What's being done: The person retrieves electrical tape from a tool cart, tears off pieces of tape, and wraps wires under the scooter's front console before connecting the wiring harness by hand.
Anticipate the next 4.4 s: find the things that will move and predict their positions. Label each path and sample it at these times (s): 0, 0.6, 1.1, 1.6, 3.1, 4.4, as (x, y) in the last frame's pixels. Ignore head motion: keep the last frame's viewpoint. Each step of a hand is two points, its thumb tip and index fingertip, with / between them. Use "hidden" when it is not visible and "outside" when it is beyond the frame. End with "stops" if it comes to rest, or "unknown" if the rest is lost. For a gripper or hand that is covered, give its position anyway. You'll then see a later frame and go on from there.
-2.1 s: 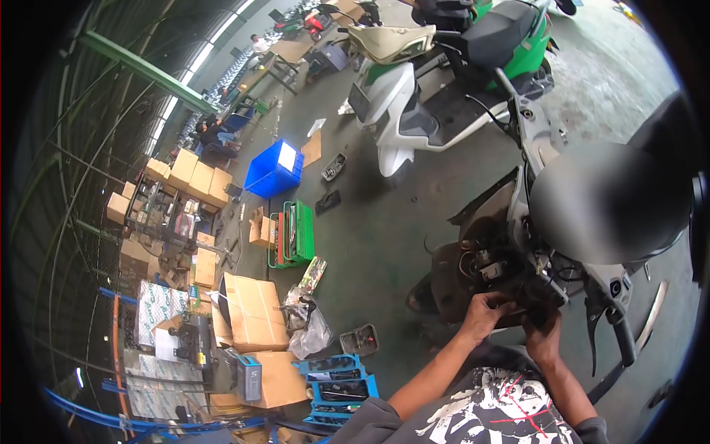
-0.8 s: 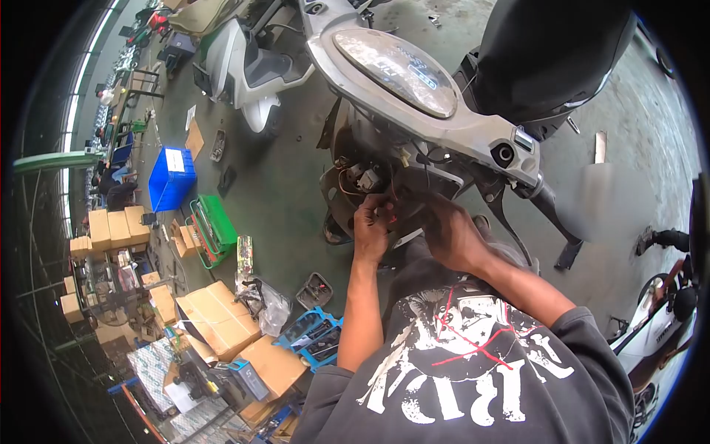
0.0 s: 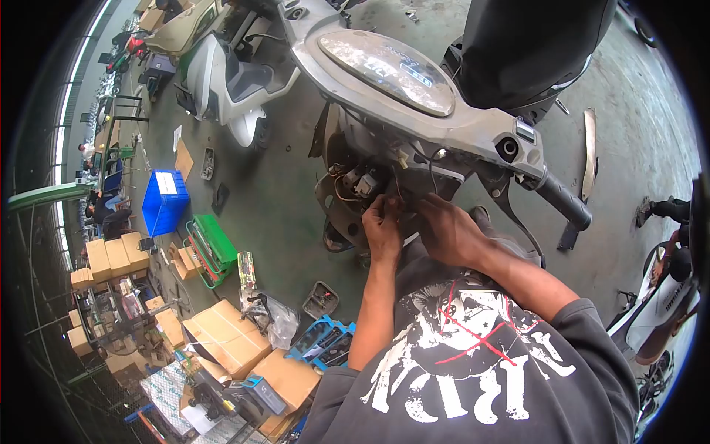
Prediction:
roll of black electrical tape: hidden (441, 237) (451, 235) (468, 225) (574, 321) (515, 150)
thin wires with red connector: (397, 208) (392, 216) (390, 222) stops
left hand: (396, 197)/(400, 202) (387, 198)/(388, 202) (392, 226)/(380, 220) (444, 253)/(436, 247) (463, 353)/(455, 361) (354, 209)/(340, 218)
right hand: (428, 235)/(415, 207) (439, 263)/(418, 219) (432, 275)/(440, 215) (463, 265)/(472, 202) (549, 341)/(583, 304) (513, 153)/(515, 146)

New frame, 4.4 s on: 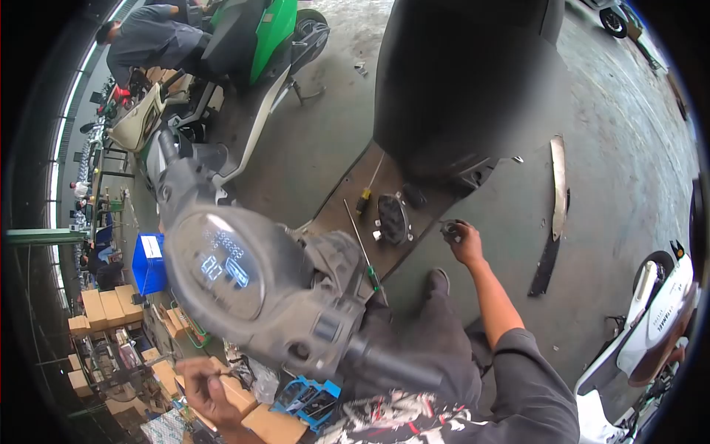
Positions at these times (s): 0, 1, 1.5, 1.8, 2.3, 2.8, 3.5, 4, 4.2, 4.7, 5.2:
short strip of black tape: (206, 388) (285, 369) (255, 347) (291, 333) (294, 336) (292, 337) (291, 337) (284, 336) hidden hidden hidden
left hand: (214, 380)/(215, 378) (280, 379)/(296, 367) (254, 354)/(265, 340) (301, 333)/(299, 324) (292, 337)/(295, 329) (291, 339)/(295, 331) (290, 339)/(296, 333) (282, 334)/(290, 331) (284, 334)/(290, 331) stops
right hand: (447, 236)/(451, 227) (323, 379)/(323, 352) (317, 354)/(316, 345) (296, 352)/(299, 335) (300, 337)/(306, 328) (295, 333)/(303, 326) (293, 334)/(301, 329) (285, 334)/(298, 327) (291, 336)/(296, 330) (284, 343)/(284, 330) (289, 340)/(297, 328)

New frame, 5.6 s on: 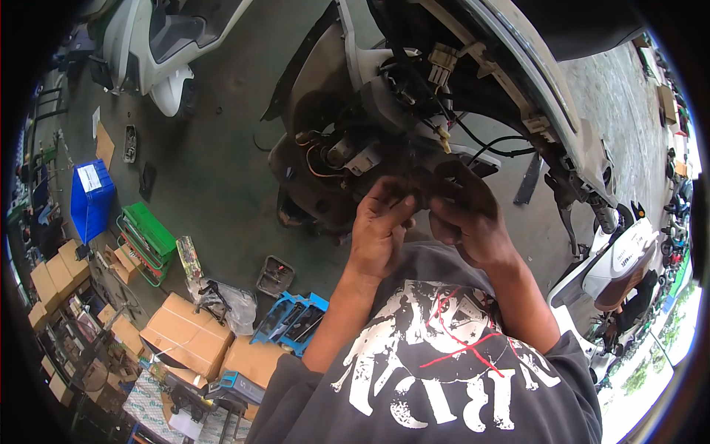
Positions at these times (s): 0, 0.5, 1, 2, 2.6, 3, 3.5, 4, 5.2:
left hand: (413, 202)/(410, 184) (412, 209)/(420, 188) (421, 225)/(419, 206) (425, 209)/(415, 188) (414, 202)/(404, 180) (419, 206)/(409, 185) (420, 207)/(412, 190) (429, 208)/(411, 188) (421, 201)/(416, 186)
right hand: (437, 203)/(433, 180) (446, 203)/(441, 175) (447, 213)/(442, 183) (445, 231)/(441, 208) (457, 216)/(462, 198) (441, 202)/(451, 179) (440, 197)/(450, 174) (440, 202)/(445, 172) (452, 204)/(437, 181)

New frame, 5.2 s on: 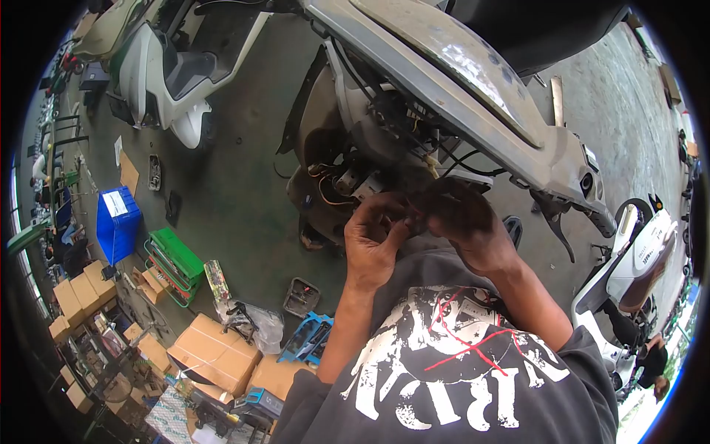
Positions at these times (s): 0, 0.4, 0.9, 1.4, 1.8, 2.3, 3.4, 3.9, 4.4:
thin wires with red connector: (412, 215) (407, 223) (399, 225) (400, 224) (408, 226) (410, 223) (415, 217) (420, 216) (423, 223)
left hand: (411, 222)/(405, 209) (417, 231)/(413, 216) (421, 234)/(419, 219) (423, 230)/(420, 218) (425, 232)/(422, 220) (419, 233)/(414, 222) (409, 227)/(414, 223) (416, 228)/(407, 209) (427, 242)/(420, 229)
right hand: (433, 223)/(422, 203) (434, 225)/(435, 202) (437, 224)/(452, 194) (436, 231)/(444, 205) (440, 219)/(445, 202) (460, 218)/(460, 204) (422, 227)/(437, 222) (430, 220)/(439, 211) (439, 227)/(443, 208)

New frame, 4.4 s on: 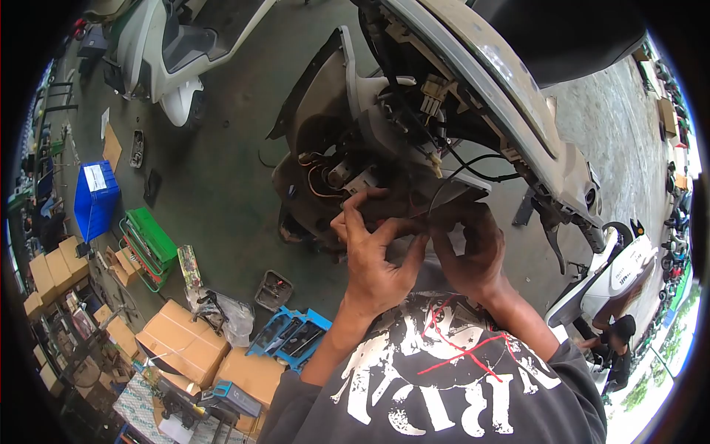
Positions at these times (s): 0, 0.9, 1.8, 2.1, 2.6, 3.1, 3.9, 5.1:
thin wires with red connector: (419, 223) (416, 222) (392, 221) (402, 222) (405, 219) (394, 226) hidden (408, 208)
left hand: (424, 243)/(417, 229) (424, 230)/(415, 224) (415, 222)/(401, 210) (411, 224)/(408, 219) (414, 223)/(411, 214) (366, 205)/(362, 207) (354, 223)/(344, 208) (409, 215)/(407, 207)
right hand: (436, 229)/(444, 209) (437, 227)/(452, 217) (434, 229)/(436, 199) (429, 231)/(433, 198) (428, 227)/(438, 201) (476, 265)/(471, 246) (519, 204)/(517, 194) (526, 222)/(527, 214)

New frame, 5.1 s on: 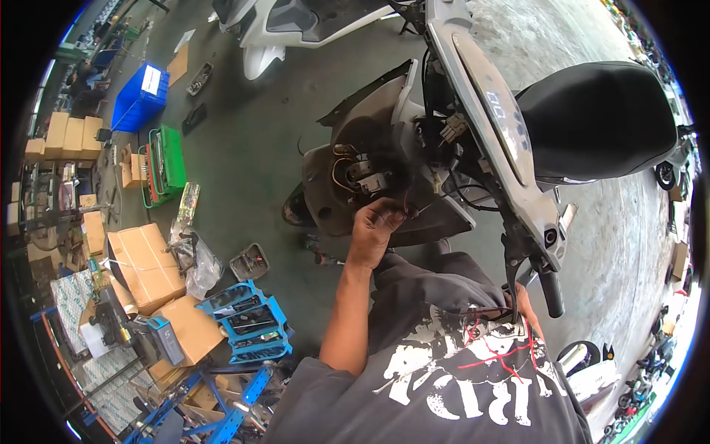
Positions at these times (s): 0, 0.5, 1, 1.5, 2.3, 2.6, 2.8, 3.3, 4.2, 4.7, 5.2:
roll of black electrical tape: hidden hidden (491, 181) (563, 220) (535, 378) (452, 408) (420, 411) (393, 394) hidden hidden (539, 232)
thin wires with red connector: (404, 213) hidden hidden hidden (373, 230) (373, 230) (373, 230) (373, 230) (373, 230) (373, 230) hidden
left hand: (402, 216)/(404, 209) (376, 226)/(370, 204) (406, 349)/(402, 353) (458, 320)/(441, 315) (519, 387)/(519, 390) (440, 422)/(426, 408) (405, 415)/(398, 402) (360, 387)/(357, 381) unknown
right hand: (502, 292)/(505, 287) (514, 272)/(516, 269) (493, 190)/(491, 180) (561, 239)/(564, 223) (533, 388)/(533, 379) (464, 421)/(458, 411) (430, 431)/(434, 417) (393, 419)/(401, 396) (609, 424)/(606, 418) outside (534, 240)/(538, 236)

